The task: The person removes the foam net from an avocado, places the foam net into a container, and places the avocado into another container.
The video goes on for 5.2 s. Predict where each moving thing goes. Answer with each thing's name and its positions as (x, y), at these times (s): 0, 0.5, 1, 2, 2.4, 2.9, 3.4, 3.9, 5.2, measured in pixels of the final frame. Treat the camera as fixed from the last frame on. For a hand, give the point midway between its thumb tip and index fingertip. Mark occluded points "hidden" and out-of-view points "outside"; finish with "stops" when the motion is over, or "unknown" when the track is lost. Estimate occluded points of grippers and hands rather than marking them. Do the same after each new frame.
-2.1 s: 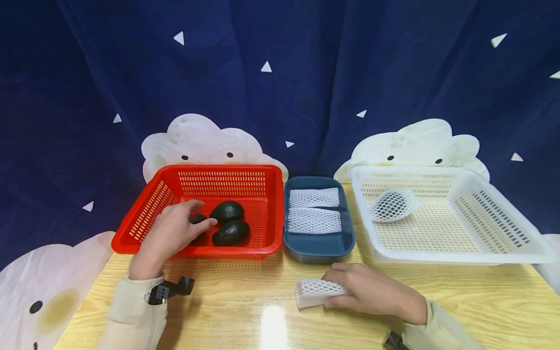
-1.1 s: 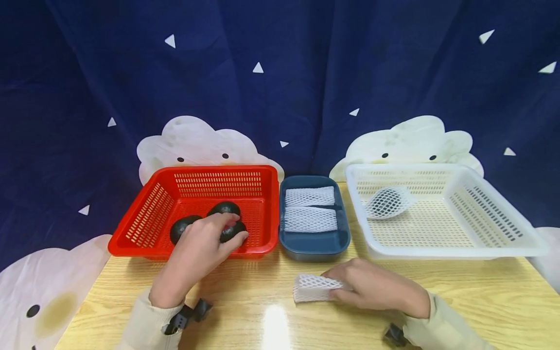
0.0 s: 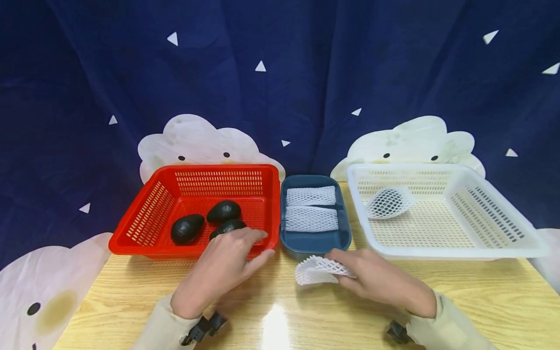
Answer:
white foam net sleeve: (321, 270) (313, 248) (307, 219) (303, 204) (300, 211) (298, 219) (297, 226) (298, 237) (308, 234)
right hand: (333, 270) (327, 243) (325, 217) (315, 206) (312, 213) (312, 224) (302, 235) (311, 239) (314, 219)

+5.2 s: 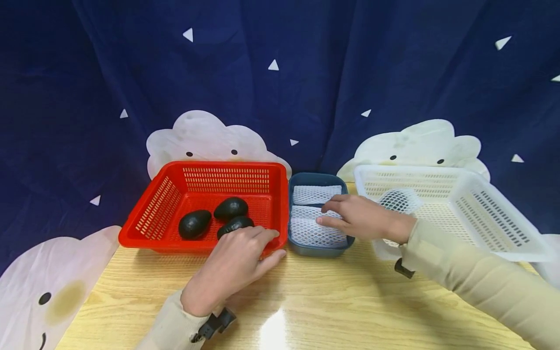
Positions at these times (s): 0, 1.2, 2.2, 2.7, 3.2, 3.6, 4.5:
white foam net sleeve: (398, 201) (398, 201) (398, 201) (383, 203) stops
dark green avocado: (395, 201) (395, 201) (395, 201) (383, 204) (387, 204) stops
left hand: (281, 248) (285, 248) (300, 261) (307, 270) (310, 275) stops
right hand: (322, 218) (370, 191) (375, 201) (377, 210) (390, 212) (390, 211) (390, 208)

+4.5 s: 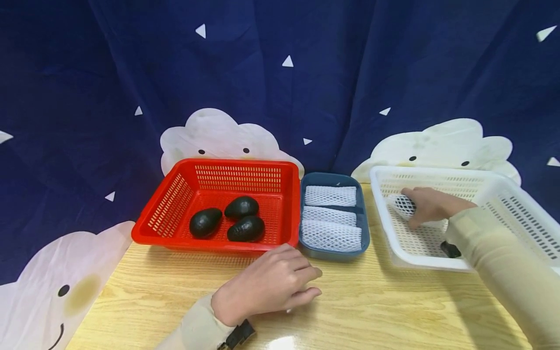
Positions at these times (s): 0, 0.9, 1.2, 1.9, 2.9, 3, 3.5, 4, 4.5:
white foam net sleeve: (403, 205) (405, 200) (402, 202) (400, 214) (379, 242) (376, 248) (361, 274) (349, 291) (345, 297)
dark green avocado: (405, 205) (407, 200) (404, 201) (402, 213) (382, 242) (379, 248) (363, 275) (351, 291) (346, 297)
right hand: (408, 211) (407, 207) (403, 208) (400, 218) (378, 241) (375, 246) (364, 271) (352, 289) (345, 298)

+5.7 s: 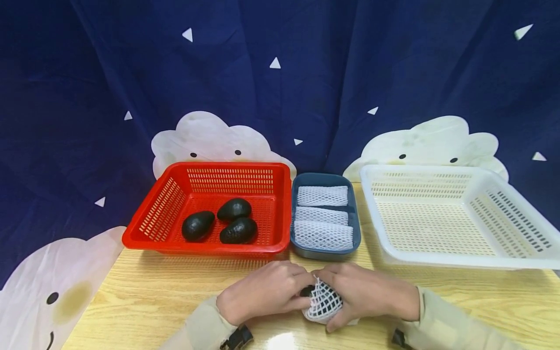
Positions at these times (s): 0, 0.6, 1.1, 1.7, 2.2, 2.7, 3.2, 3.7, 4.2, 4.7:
white foam net sleeve: (324, 302) (322, 304) (322, 304) (323, 304) (324, 303) (324, 302) (325, 303) (327, 304) (326, 298) (325, 285)
dark green avocado: (322, 298) (320, 300) (318, 300) (318, 299) (316, 297) (314, 297) (312, 298) (312, 301) (309, 298) (304, 286)
left hand: (315, 293) (311, 299) (317, 296) (318, 294) (319, 295) (318, 298) (316, 300) (323, 303) (321, 295) (315, 279)
right hand: (321, 301) (320, 306) (324, 306) (330, 308) (331, 308) (332, 308) (338, 306) (335, 305) (332, 297) (332, 285)

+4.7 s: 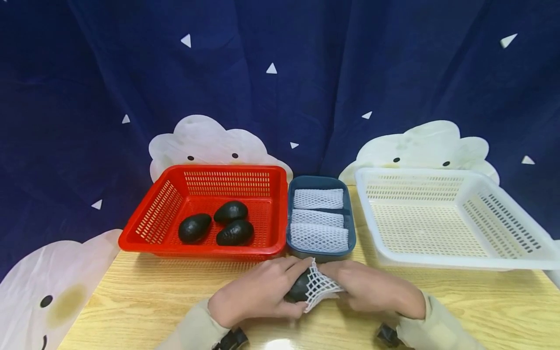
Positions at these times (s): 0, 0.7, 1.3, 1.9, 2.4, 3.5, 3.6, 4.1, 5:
dark green avocado: (300, 288) (292, 276) (272, 254) (233, 224) (209, 203) (200, 178) (201, 177) (202, 183) (204, 198)
left hand: (311, 280) (304, 272) (287, 252) (244, 225) (220, 205) (208, 181) (208, 180) (208, 187) (208, 200)

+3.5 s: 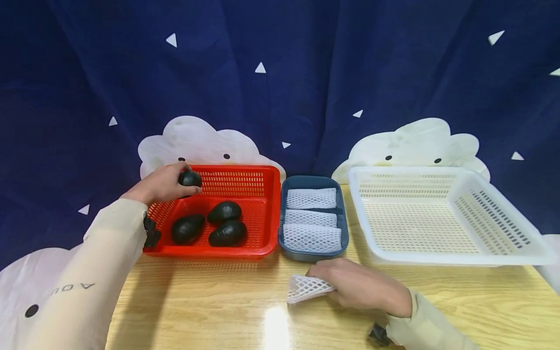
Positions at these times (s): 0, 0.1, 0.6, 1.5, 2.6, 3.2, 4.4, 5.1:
white foam net sleeve: (310, 288) (310, 288) (310, 289) (311, 290) (310, 288) (310, 289) (314, 268) (315, 266)
dark green avocado: (189, 180) (190, 179) (192, 185) (195, 200) (185, 208) stops
left hand: (200, 183) (199, 182) (200, 188) (201, 202) (204, 185) (215, 188) (256, 254) (269, 256)
right hand: (320, 288) (320, 288) (322, 289) (321, 289) (318, 291) (318, 291) (323, 275) (325, 270)

